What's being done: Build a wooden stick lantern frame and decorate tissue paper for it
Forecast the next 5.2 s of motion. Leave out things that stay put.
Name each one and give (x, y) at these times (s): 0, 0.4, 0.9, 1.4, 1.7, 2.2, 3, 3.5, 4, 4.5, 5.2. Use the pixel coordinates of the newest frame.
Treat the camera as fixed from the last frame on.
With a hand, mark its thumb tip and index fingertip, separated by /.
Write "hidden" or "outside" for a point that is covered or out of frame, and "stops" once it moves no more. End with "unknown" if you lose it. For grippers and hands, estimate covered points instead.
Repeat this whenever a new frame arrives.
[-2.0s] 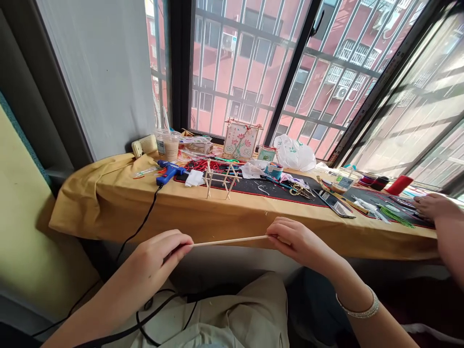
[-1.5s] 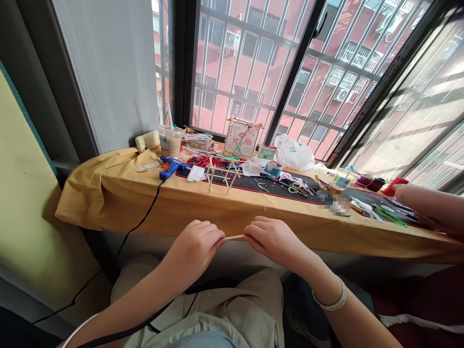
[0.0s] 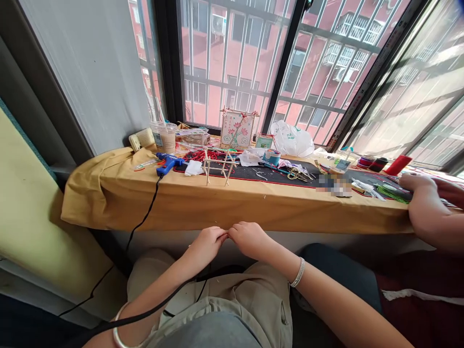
wooden stick: (228, 233) (228, 246) (229, 249) (232, 248) (234, 250) (249, 234) (293, 203) (262, 192) (216, 183) stops
wooden stick offcut: hidden hidden hidden hidden hidden (220, 230) (287, 170) hidden hidden hidden hidden
left hand: (228, 235)/(228, 245) (224, 252)/(228, 258) (230, 253)/(227, 259) (229, 248)/(232, 256) (231, 251)/(233, 259) (225, 230)/(222, 238) (292, 169)/(291, 165) (201, 182)/(197, 174) (206, 182)/(205, 177) (210, 180)/(207, 182) (209, 181)/(205, 184)
right hand: (236, 237)/(234, 239) (236, 252)/(234, 254) (236, 255)/(233, 256) (237, 249)/(238, 254) (237, 254)/(242, 261) (248, 230)/(248, 240) (311, 208)/(308, 204) (274, 198)/(273, 197) (229, 184)/(226, 184) (225, 181)/(229, 178) (225, 182)/(225, 179)

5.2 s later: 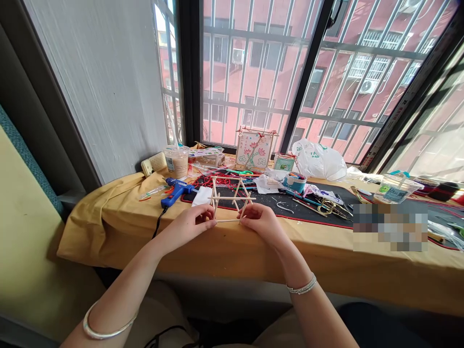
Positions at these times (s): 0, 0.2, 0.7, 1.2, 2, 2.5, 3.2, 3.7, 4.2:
wooden stick: (227, 220) (227, 220) (229, 220) (229, 220) (214, 256) (143, 194) hidden hidden (149, 184)
blue hot glue gun: (177, 189) (177, 189) (177, 189) (177, 189) (177, 189) (177, 189) (170, 177) (183, 209) (205, 217)
left hand: (219, 221)/(214, 222) (219, 220)/(214, 222) (220, 219)/(216, 221) (217, 221)/(215, 218) (200, 255)/(203, 242) (138, 195)/(153, 196) (163, 197)/(157, 196) (146, 218)/(138, 210) (150, 179)/(145, 182)
right hand: (240, 221)/(239, 216) (240, 221)/(239, 217) (241, 222)/(236, 216) (242, 218)/(237, 214) (228, 263)/(219, 261) (206, 251)/(198, 240) (220, 237)/(212, 234) (178, 211)/(174, 217) (198, 227)/(194, 225)

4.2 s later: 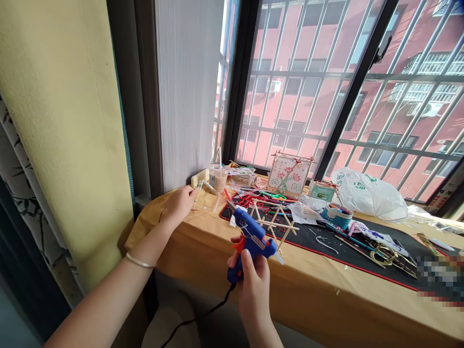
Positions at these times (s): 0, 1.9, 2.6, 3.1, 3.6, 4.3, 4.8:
wooden stick: (197, 196) hidden hidden (167, 300) (197, 346) outside outside
blue hot glue gun: (249, 238) (280, 316) (307, 321) outside outside outside outside
left hand: (199, 192)/(195, 194) (230, 266)/(236, 258) unknown
right hand: (244, 248)/(237, 244) (278, 330)/(261, 327) (295, 327)/(284, 325) outside outside outside outside

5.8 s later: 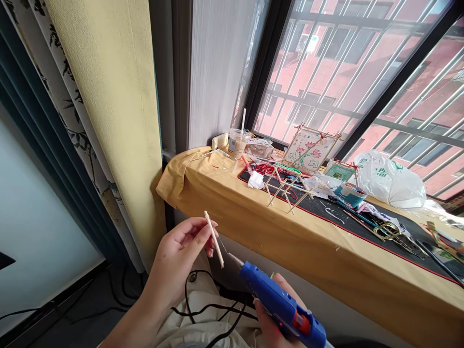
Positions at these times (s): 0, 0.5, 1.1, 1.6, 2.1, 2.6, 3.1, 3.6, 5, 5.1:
wooden stick: (214, 239) (210, 236) (208, 233) (180, 221) (126, 207) (217, 206) (258, 205) (289, 210) (276, 207) (276, 207)
blue hot glue gun: (279, 305) (271, 303) (270, 302) (271, 256) (228, 155) (231, 164) stops
left hand: (212, 226)/(215, 228) (206, 223)/(208, 224) (205, 221)/(206, 222) (175, 209)/(177, 208) (125, 198)/(124, 201) (215, 196)/(216, 199) (261, 205)/(259, 209) (285, 218)/(283, 215) (270, 207)/(268, 198) (270, 207)/(269, 198)
right hand: (259, 288)/(261, 307) (255, 293)/(259, 316) (252, 293)/(260, 317) (253, 248)/(254, 251) (227, 149)/(226, 162) (238, 164)/(242, 168) (269, 206)/(265, 216) (299, 213)/(291, 212) (283, 205)/(278, 210) (283, 204)/(278, 210)

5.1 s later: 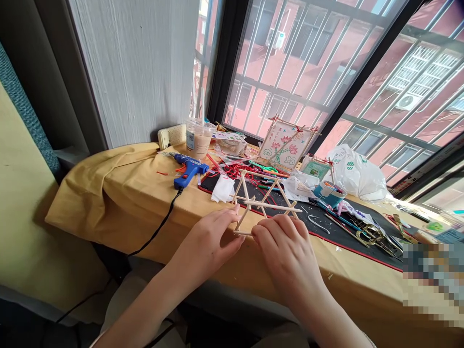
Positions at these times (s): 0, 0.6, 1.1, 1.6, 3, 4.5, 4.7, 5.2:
wooden stick: (252, 235) (251, 234) (257, 235) (261, 235) (262, 232) (253, 233) stops
left hand: (243, 236)/(241, 219) (243, 236)/(242, 222) (246, 236)/(242, 228) (247, 238)/(249, 231) (253, 233)/(258, 231) (240, 234)/(253, 234) (238, 238)/(252, 235) (238, 235)/(243, 236)
right hand: (261, 232)/(254, 240) (261, 232)/(254, 239) (290, 252)/(278, 246) (280, 227)/(277, 232) (278, 220)/(276, 226) (263, 235)/(253, 234) stops

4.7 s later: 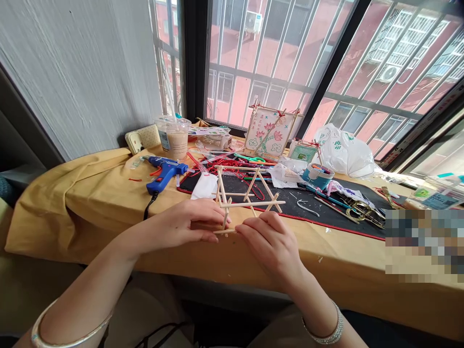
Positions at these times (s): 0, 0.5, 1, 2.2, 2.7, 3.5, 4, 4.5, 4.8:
left hand: (219, 238)/(234, 232) (219, 234)/(224, 235) (222, 235)/(226, 232) (220, 232)/(222, 230) (220, 233)/(223, 231) (217, 231)/(222, 228) (218, 226)/(222, 223) (221, 225)/(224, 223) (223, 224)/(223, 223)
right hand: (246, 231)/(235, 232) (245, 231)/(236, 231) (244, 231)/(238, 230) (259, 229)/(253, 227) (259, 231)/(255, 230) (258, 230)/(258, 232) (261, 226)/(255, 227) (260, 227)/(259, 229) (260, 227)/(259, 227)

